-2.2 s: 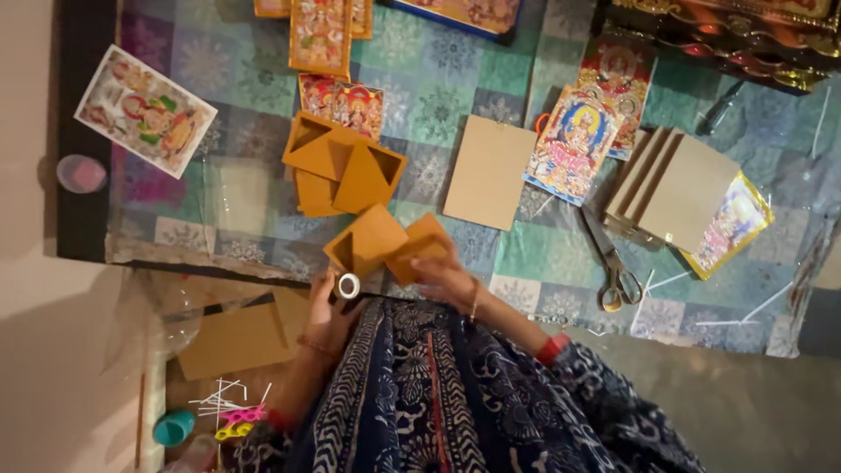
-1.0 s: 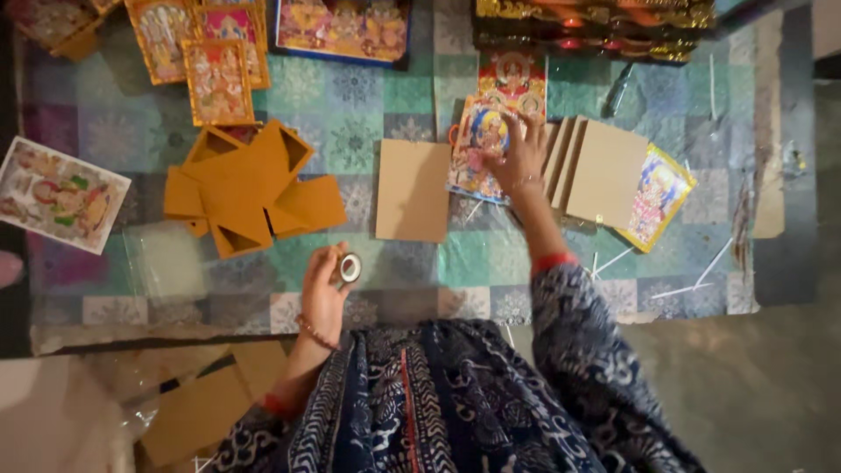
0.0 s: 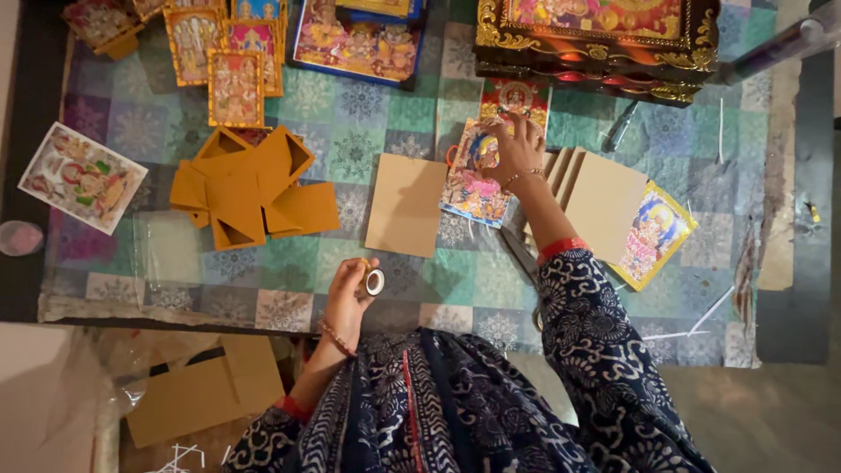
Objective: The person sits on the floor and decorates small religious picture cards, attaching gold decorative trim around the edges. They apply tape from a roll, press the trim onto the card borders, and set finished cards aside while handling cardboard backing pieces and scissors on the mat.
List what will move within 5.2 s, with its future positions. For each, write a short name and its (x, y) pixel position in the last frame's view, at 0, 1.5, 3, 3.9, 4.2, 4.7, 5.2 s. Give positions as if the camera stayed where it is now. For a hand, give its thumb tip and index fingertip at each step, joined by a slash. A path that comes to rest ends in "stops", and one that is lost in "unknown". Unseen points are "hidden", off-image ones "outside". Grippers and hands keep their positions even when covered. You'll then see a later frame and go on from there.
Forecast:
small roll of gold tape: (374, 281) (382, 244) (372, 245) (379, 259) (384, 256) (346, 258) (339, 260)
goddess picture card with blue halo: (478, 173) (408, 203) (414, 203) (448, 231) (438, 210) (444, 219) (419, 230)
tan cardboard backing piece: (406, 205) (406, 205) (406, 205) (406, 205) (406, 205) (367, 225) (358, 226)
left hand: (357, 266)/(364, 265) (374, 223)/(384, 222) (366, 219)/(373, 217) (377, 233)/(381, 229) (383, 230)/(387, 227) (342, 236)/(351, 229) (339, 236)/(340, 236)
right hand: (478, 178)/(485, 123) (450, 194)/(447, 183) (436, 213)/(442, 210) (473, 231)/(472, 234) (461, 213)/(460, 220) (458, 228)/(433, 218) (442, 225)/(439, 230)

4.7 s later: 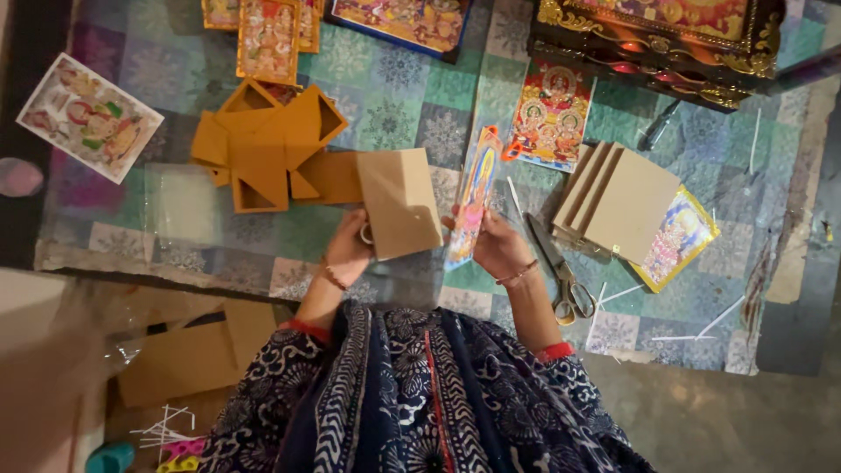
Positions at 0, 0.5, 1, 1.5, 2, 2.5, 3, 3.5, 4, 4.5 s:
small roll of gold tape: (367, 234) (359, 235) (380, 227) (380, 229) (384, 226) (387, 223) (391, 221) (393, 230) (395, 239) (397, 247)
goddess picture card with blue halo: (473, 204) (440, 212) (433, 209) (419, 196) (420, 196) (421, 191) (434, 186) (447, 186) stops
tan cardboard backing piece: (401, 202) (391, 202) (399, 185) (411, 193) hidden hidden hidden hidden hidden hidden
left hand: (365, 210)/(374, 205) (361, 210)/(361, 211) (390, 200)/(386, 201) (387, 204)/(383, 208) (393, 206)/(387, 208) (389, 197)/(387, 202) (399, 192)/(398, 192) (424, 204)/(418, 206) (426, 212)/(421, 206) (401, 222)/(400, 223)
right hand: (491, 214)/(465, 202) (468, 210)/(463, 214) (464, 207)/(467, 208) (448, 200)/(457, 201) (449, 202)/(458, 204) (450, 201)/(456, 196) (462, 207)/(466, 182) (479, 216)/(480, 192) (479, 223)/(483, 201) (477, 152)/(466, 126)

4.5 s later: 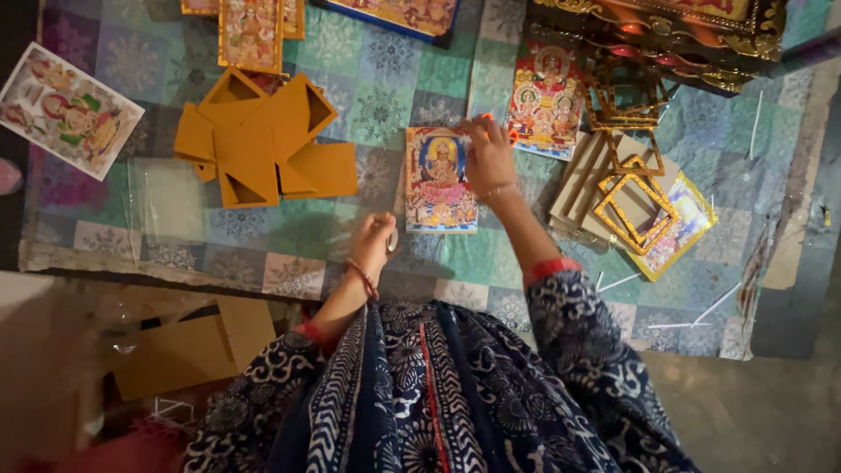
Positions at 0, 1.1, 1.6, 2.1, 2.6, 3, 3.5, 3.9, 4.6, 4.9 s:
small roll of gold tape: (392, 239) (398, 248) (393, 247) (402, 230) (421, 235) (437, 213) (439, 191) (436, 200) (424, 214) (425, 188)
left hand: (394, 213)/(394, 214) (397, 228)/(397, 230) (394, 226)/(393, 231) (416, 234)/(411, 227) (441, 240)/(431, 223) (456, 218)/(441, 198) (460, 193)/(438, 178) (456, 200)/(439, 190) (427, 210)/(428, 196) (425, 179)/(423, 177)
right hand: (471, 141)/(459, 114) (464, 134)/(447, 119) (414, 194)/(421, 164) (418, 226)/(418, 215) (460, 226)/(460, 222) (476, 205)/(474, 203) (476, 183)/(472, 182) (473, 192)/(469, 186) (451, 212)/(452, 205) (468, 190)/(465, 187)

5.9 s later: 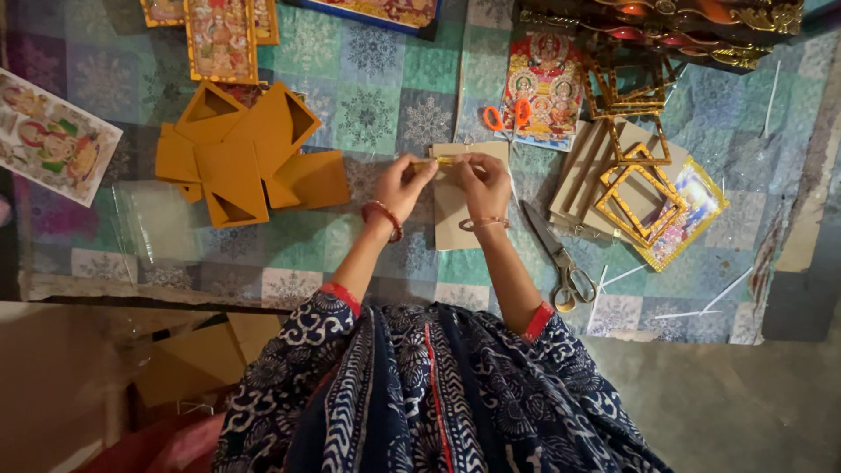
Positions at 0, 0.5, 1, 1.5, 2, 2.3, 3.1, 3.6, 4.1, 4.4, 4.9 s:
small roll of gold tape: (420, 166) (416, 157) (419, 149) (421, 147) (421, 148) (409, 147) (417, 142) (418, 154) stops
left hand: (434, 168)/(430, 171) (433, 156)/(414, 160) (435, 148)/(416, 148) (437, 148)/(418, 148) (436, 150)/(418, 149) (424, 149)/(408, 147) (440, 148)/(418, 141) (435, 156)/(421, 152) stops
right hand: (462, 158)/(463, 156) (464, 148)/(471, 145) (466, 145)/(471, 143) (467, 144)/(475, 143) (470, 147)/(476, 146) (472, 147)/(478, 144) (449, 168)/(447, 157) (463, 160)/(458, 156) (467, 160)/(468, 156) stops

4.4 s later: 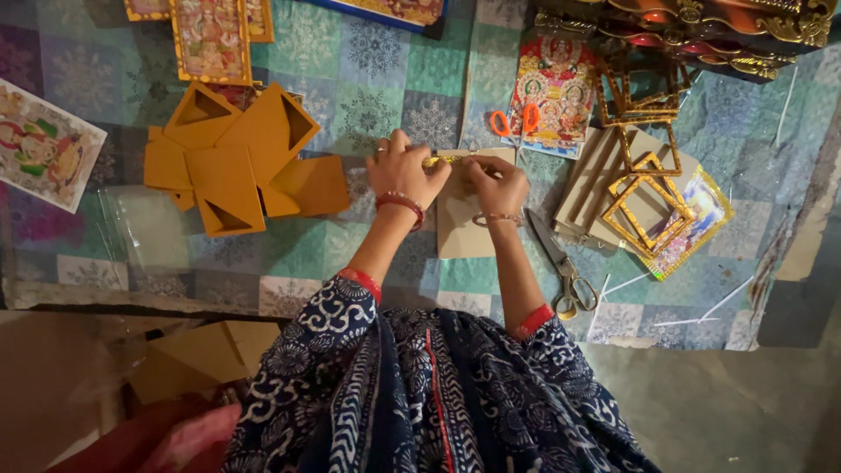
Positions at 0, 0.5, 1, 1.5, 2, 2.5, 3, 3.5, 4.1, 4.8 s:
right hand: (474, 163)/(475, 157) (468, 153)/(471, 154) (464, 156)/(466, 153) (461, 152)/(468, 152) (458, 151)/(467, 152) (459, 151)/(465, 151) (457, 151)/(464, 151) (454, 151)/(462, 152) (457, 152)/(498, 133) (456, 147)/(496, 136)

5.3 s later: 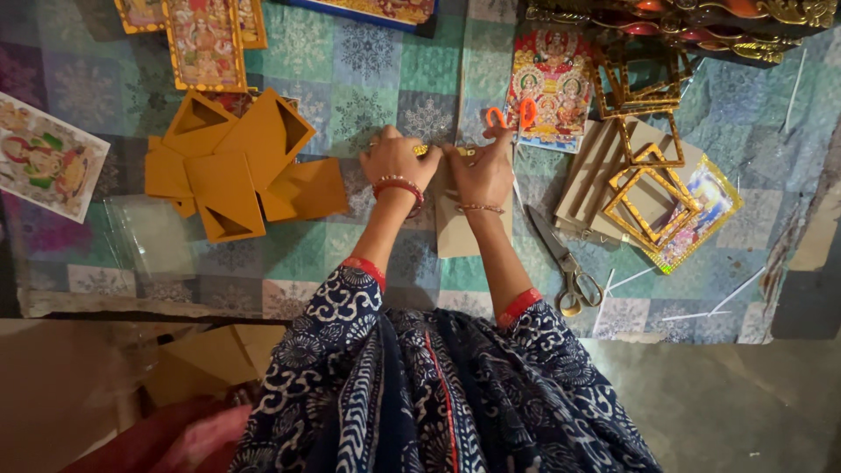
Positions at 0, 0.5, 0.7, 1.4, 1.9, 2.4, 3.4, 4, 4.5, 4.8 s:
small roll of gold tape: (420, 150) (420, 147) (421, 146) (408, 144) (423, 143) (419, 144) (443, 137) (464, 143) (456, 135) (448, 140)
tan cardboard backing piece: (473, 202) (473, 202) (473, 202) (473, 196) (470, 195) (469, 192) (485, 190) hidden hidden hidden
left hand: (434, 150)/(420, 150) (433, 147)/(420, 146) (434, 147)/(420, 146) (432, 135)/(413, 143) (425, 122)/(423, 134) (418, 128)/(419, 131) (432, 123)/(439, 123) (476, 128)/(478, 136) (465, 132)/(468, 135) (455, 138)/(455, 142)
right hand: (447, 146)/(490, 133) (466, 142)/(495, 129) (459, 143)/(493, 127) (429, 211)/(494, 162) (432, 216)/(482, 159) (419, 211)/(471, 161) (458, 188)/(477, 149) (484, 205)/(482, 163) (460, 181)/(498, 149) (471, 255)/(523, 208)

